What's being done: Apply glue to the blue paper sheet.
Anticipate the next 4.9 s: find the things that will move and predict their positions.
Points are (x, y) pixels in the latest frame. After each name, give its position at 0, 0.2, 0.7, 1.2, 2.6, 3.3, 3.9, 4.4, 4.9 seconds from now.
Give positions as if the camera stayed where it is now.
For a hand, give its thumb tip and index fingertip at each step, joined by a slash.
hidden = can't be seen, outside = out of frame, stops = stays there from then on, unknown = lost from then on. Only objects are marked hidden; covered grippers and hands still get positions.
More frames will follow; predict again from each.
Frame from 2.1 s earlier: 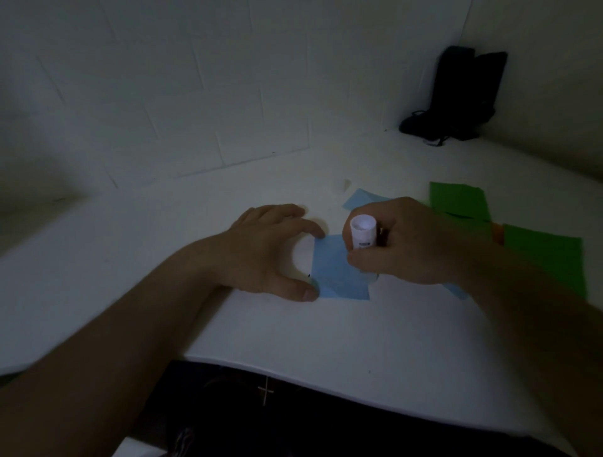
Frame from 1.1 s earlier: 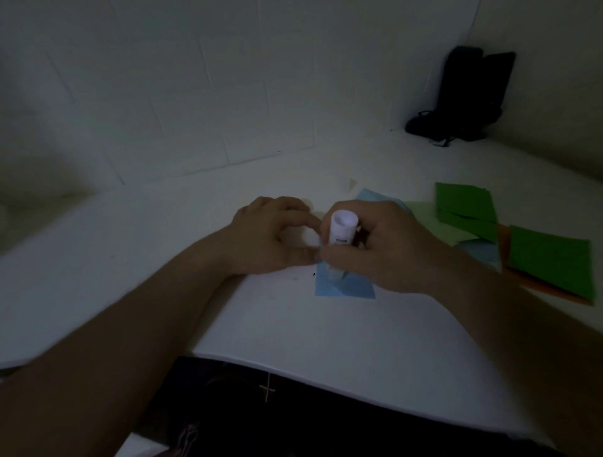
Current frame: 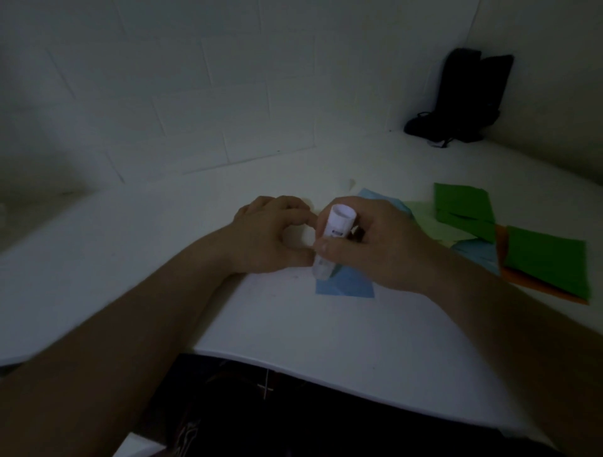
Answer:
white glue stick: (334, 240) (338, 248) (374, 244) (371, 249) (328, 253) (365, 256) (359, 259) (335, 195) (336, 197)
left hand: (318, 259)/(324, 224) (322, 264)/(327, 221) (324, 261)/(328, 226) (324, 261)/(328, 225) (316, 264)/(321, 222) (324, 263)/(328, 226) (332, 261)/(335, 221) (324, 264)/(308, 187) (321, 263)/(309, 188)
right hand: (318, 239)/(322, 239) (323, 252)/(330, 250) (357, 246)/(372, 245) (356, 257)/(359, 251) (313, 261)/(320, 257) (344, 266)/(354, 259) (343, 268)/(349, 261) (319, 191)/(332, 197) (321, 199)/(333, 201)

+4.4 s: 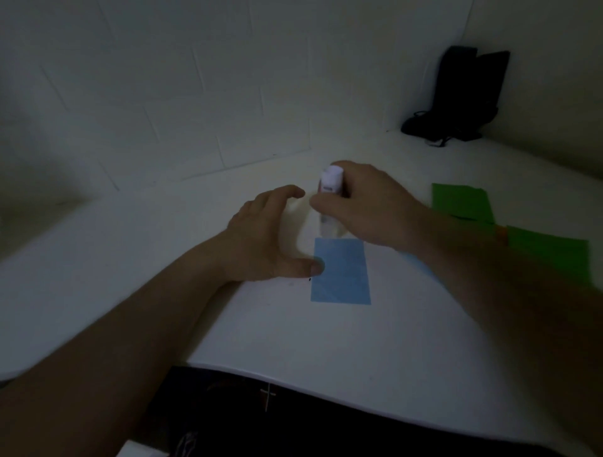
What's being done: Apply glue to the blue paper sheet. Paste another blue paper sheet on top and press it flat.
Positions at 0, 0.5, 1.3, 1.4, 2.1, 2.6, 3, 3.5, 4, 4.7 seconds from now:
white glue stick: (330, 201) (331, 203) (343, 222) (348, 212) (357, 231) (360, 186) (332, 175) (324, 163) (320, 173) (322, 171)
blue paper sheet: (374, 204) (374, 204) (374, 204) (374, 204) (374, 204) (374, 204) (374, 204) (374, 204) (374, 202) (338, 180)
left hand: (321, 271)/(303, 192) (318, 270)/(304, 194) (318, 272)/(305, 199) (319, 272)/(305, 199) (319, 269)/(305, 202) (316, 245)/(307, 212) (330, 192)/(328, 169) (327, 146)/(334, 146) (326, 171)/(326, 164) (322, 189)/(344, 183)
right hand: (313, 197)/(326, 202) (315, 204)/(327, 207) (329, 222)/(345, 225) (336, 216)/(352, 218) (343, 235)/(353, 234) (352, 168)/(355, 180) (350, 166)/(352, 168) (441, 130)/(431, 143) (375, 208)/(375, 197) (349, 179)/(352, 167)

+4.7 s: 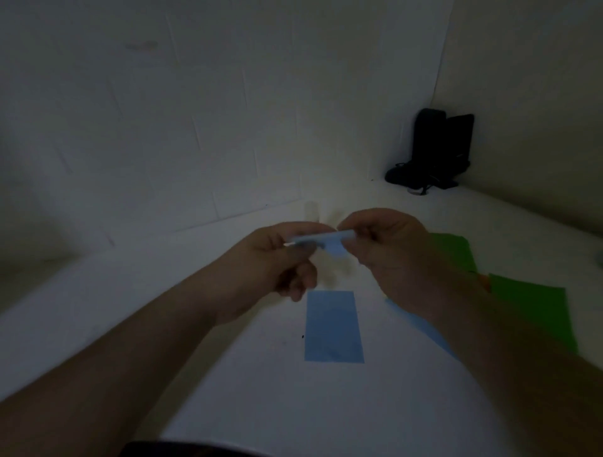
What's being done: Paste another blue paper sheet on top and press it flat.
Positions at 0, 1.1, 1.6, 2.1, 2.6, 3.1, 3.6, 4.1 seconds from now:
blue paper sheet: (326, 240) (328, 277) (339, 274) (338, 303) (333, 304) (332, 315) stops
left hand: (312, 247)/(332, 243) (310, 271)/(319, 241) (320, 290)/(327, 258) (320, 322)/(335, 265) (314, 324)/(330, 258) (316, 332)/(309, 305) (319, 342)/(319, 310) (318, 346)/(321, 316)
right hand: (336, 239)/(338, 230) (335, 269)/(331, 261) (346, 278)/(342, 255) (340, 325)/(332, 274) (344, 325)/(328, 268) (345, 339)/(328, 273) (346, 346)/(342, 299) (346, 347)/(346, 317)

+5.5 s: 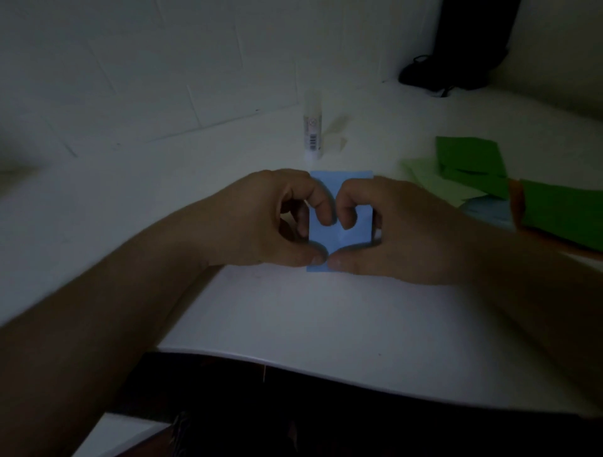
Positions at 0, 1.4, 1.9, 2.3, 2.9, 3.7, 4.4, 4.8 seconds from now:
left hand: (322, 262)/(329, 223) (321, 272)/(336, 220) (332, 220)/(336, 205) (325, 246)/(338, 203) (324, 261)/(340, 203) (325, 262)/(342, 202) (324, 221)/(339, 202) (330, 227)/(342, 197)
right hand: (331, 267)/(350, 229) (331, 262)/(340, 199) (312, 252)/(313, 147) (350, 256)/(340, 141) (342, 237)/(338, 147) (361, 209)/(352, 139) (335, 240)/(324, 170) (348, 222)/(340, 161)

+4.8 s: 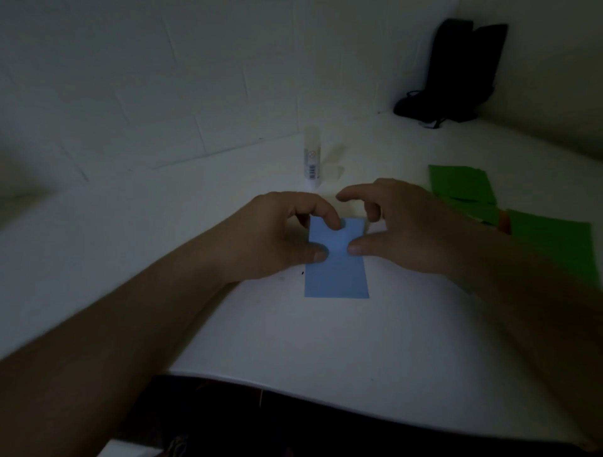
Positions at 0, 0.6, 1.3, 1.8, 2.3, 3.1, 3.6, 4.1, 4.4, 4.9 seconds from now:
left hand: (327, 254)/(338, 227) (327, 254)/(338, 227) (330, 246)/(337, 224) (331, 239)/(335, 224) (328, 234)/(337, 227) (322, 230)/(317, 209) (319, 222)/(318, 204) (305, 213)/(319, 203) (338, 263)/(331, 214) (334, 265)/(326, 223)
right hand: (344, 248)/(337, 191) (331, 241)/(331, 202) (336, 235)/(335, 198) (336, 231)/(337, 197) (325, 231)/(334, 224) (332, 225)/(347, 227) (334, 220)/(351, 221) (352, 207)/(352, 210) (356, 220)/(356, 224) (352, 219)/(363, 223)

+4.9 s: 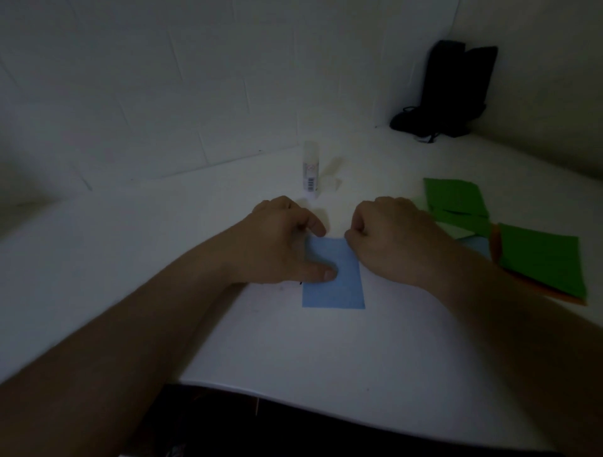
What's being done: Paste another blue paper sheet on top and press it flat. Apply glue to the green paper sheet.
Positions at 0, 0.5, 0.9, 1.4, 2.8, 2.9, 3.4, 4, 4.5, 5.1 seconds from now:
blue paper sheet: (334, 272) (333, 268) (334, 266) (335, 230) (323, 223) (318, 226) (241, 180) (35, 193) (51, 218) (70, 208)
left hand: (332, 276)/(324, 234) (332, 235)/(323, 234) (326, 224)/(320, 207) (325, 210)/(316, 185) (299, 185)/(309, 203) (296, 186)/(309, 201) (231, 197)/(239, 193) (55, 224)/(41, 200) (46, 239)/(54, 228) (314, 204)/(336, 204)
right hand: (350, 230)/(360, 235) (346, 219)/(350, 225) (319, 215)/(330, 213) (331, 205)/(328, 202) (327, 194)/(319, 205) (325, 173)/(321, 200) (255, 126)/(267, 172) (80, 208)/(84, 203) (105, 218)/(99, 214) (378, 143)/(370, 137)

